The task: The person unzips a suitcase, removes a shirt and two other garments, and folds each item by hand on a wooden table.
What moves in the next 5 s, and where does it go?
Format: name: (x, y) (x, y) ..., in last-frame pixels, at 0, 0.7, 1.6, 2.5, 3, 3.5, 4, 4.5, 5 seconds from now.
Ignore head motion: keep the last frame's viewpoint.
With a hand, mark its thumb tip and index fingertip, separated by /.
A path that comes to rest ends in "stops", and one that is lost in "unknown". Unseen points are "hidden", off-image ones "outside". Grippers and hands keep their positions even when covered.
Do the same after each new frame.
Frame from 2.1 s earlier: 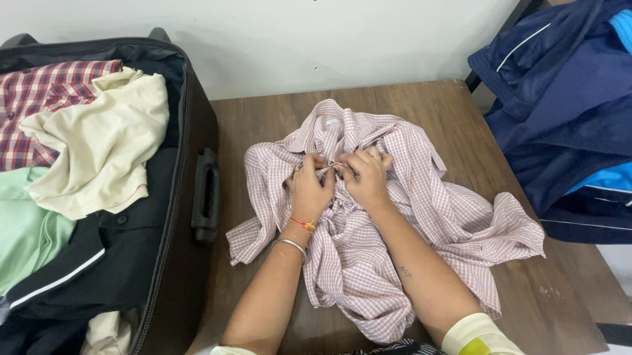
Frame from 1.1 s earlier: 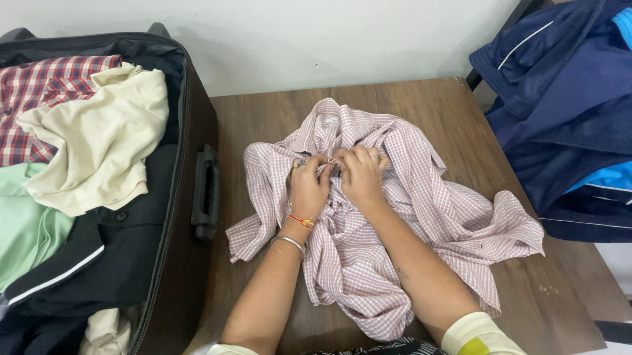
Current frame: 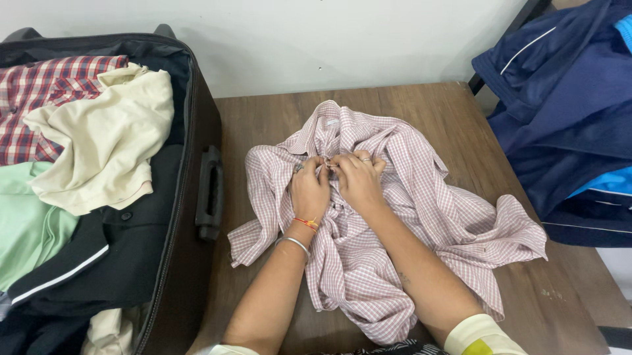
left hand: (324, 166)/(322, 162) (327, 165)/(322, 162) (343, 175)/(348, 171) (289, 165)/(291, 151) (295, 156)/(296, 159) (284, 156)/(290, 159) (359, 194)/(359, 189) (318, 166)/(298, 142) (318, 165)/(313, 165)
right hand: (336, 169)/(334, 161) (341, 163)/(338, 156) (354, 153)/(354, 150) (303, 181)/(302, 173) (359, 143)/(355, 142) (422, 150)/(431, 148) (426, 125)/(473, 105) (367, 171)/(357, 156) (376, 156)/(375, 149)

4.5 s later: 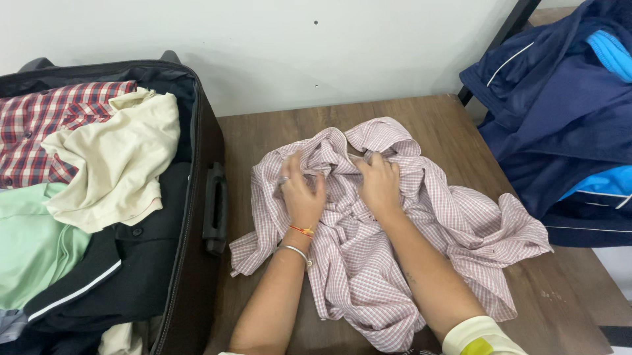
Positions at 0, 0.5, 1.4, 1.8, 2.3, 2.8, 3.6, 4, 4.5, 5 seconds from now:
pink checked shirt: (377, 225) (378, 223) (378, 221) (374, 221) (376, 222) (373, 224) (374, 213) stops
left hand: (318, 173)/(299, 151) (318, 172)/(313, 173) (305, 176)/(308, 165) (305, 180)/(307, 169) (311, 177)/(317, 169) (298, 172)/(299, 165) (296, 175)/(294, 168) (268, 172)/(264, 176) (262, 169)/(255, 175) (294, 166)/(285, 160)
right hand: (366, 177)/(355, 163) (374, 162)/(372, 156) (360, 168)/(369, 168) (345, 175)/(349, 167) (362, 171)/(362, 157) (386, 204)/(377, 175) (427, 128)/(435, 125) (390, 155)/(390, 139) (397, 146)/(406, 143) (398, 136)/(404, 152)

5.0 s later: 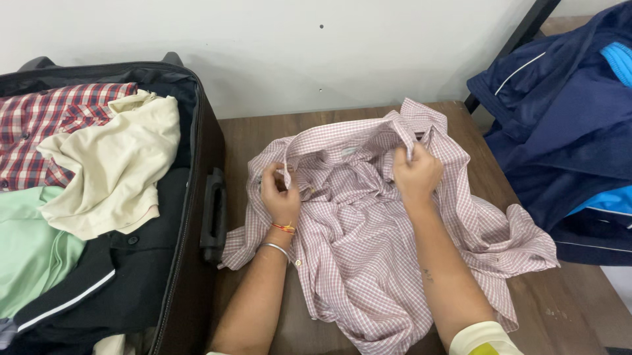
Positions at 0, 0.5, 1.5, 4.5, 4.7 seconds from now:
pink checked shirt: (375, 221) (375, 223) (385, 103) outside outside
left hand: (293, 173)/(284, 167) (348, 205)/(337, 172) (282, 186)/(272, 176) (441, 227)/(444, 197) (426, 217)/(431, 198)
right hand: (399, 145)/(405, 162) (342, 175)/(355, 178) outside outside (606, 104)/outside

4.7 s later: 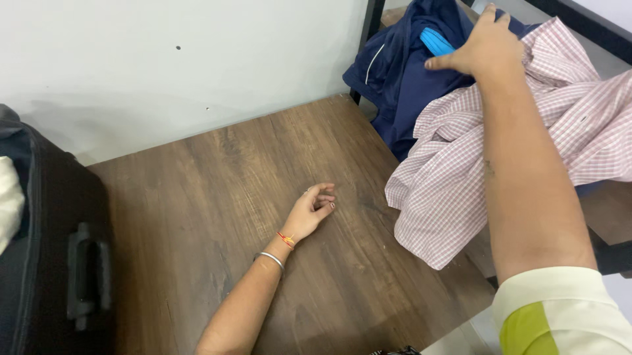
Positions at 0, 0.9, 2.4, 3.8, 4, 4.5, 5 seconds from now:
pink checked shirt: (479, 158) (479, 158) hidden (465, 167) stops
navy blue track jacket: (410, 74) (279, 172) (228, 174) (222, 196) (221, 182) (228, 174) (231, 179)
left hand: (332, 206)/(332, 187) (314, 202)/(305, 177) (152, 179)/(160, 168) (189, 208)/(184, 198) (147, 181)/(142, 171) (181, 182)/(154, 169) (160, 212)/(124, 201)
right hand: (434, 73)/(491, 20) (292, 231)/(248, 190) unknown

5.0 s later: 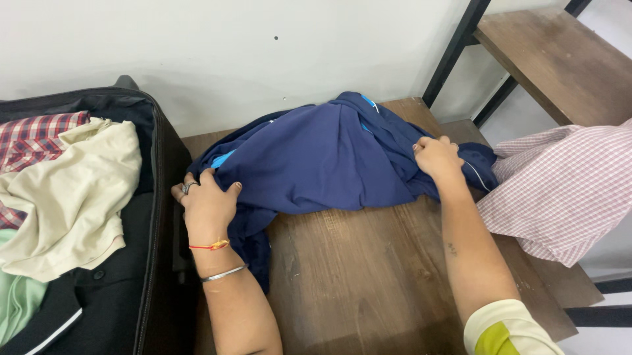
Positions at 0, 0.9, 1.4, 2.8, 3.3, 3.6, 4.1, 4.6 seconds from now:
navy blue track jacket: (316, 163) (324, 170) (331, 174) (372, 187) (345, 170) (340, 187) (334, 200) (317, 208)
left hand: (239, 185)/(209, 169) (249, 177)/(213, 168) (257, 152)/(254, 150) (301, 165)/(288, 175) (230, 68)/(235, 57) (221, 117)/(169, 113) (321, 181)/(303, 148) (286, 202)/(282, 201)
right hand: (408, 153)/(418, 148) (400, 159)/(418, 139) (329, 207)/(323, 186) (474, 136)/(466, 115) (339, 219)/(321, 201) (335, 205)/(333, 199) (361, 218)/(365, 215) (354, 149)/(367, 149)

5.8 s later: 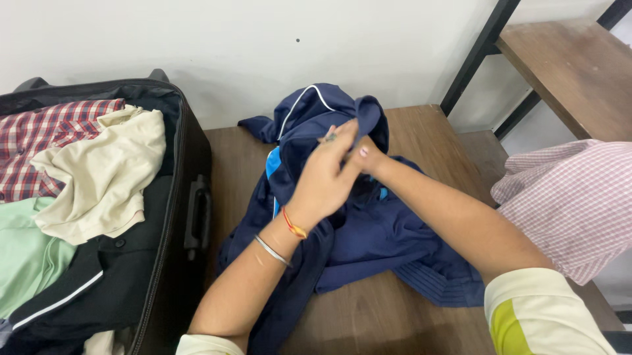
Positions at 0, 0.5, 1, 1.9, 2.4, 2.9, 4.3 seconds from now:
navy blue track jacket: (336, 212) (353, 167) (386, 89) (336, 180) (334, 208) (461, 238) (613, 107)
left hand: (362, 148)/(358, 121) (371, 229)/(388, 213) (296, 172)/(297, 154) (370, 180)/(373, 167) (413, 247)/(422, 249) (347, 157)/(362, 186) outside
right hand: (321, 142)/(318, 137) outside outside (430, 227)/(409, 209) (432, 317)/(411, 301) outside/(613, 144) unknown

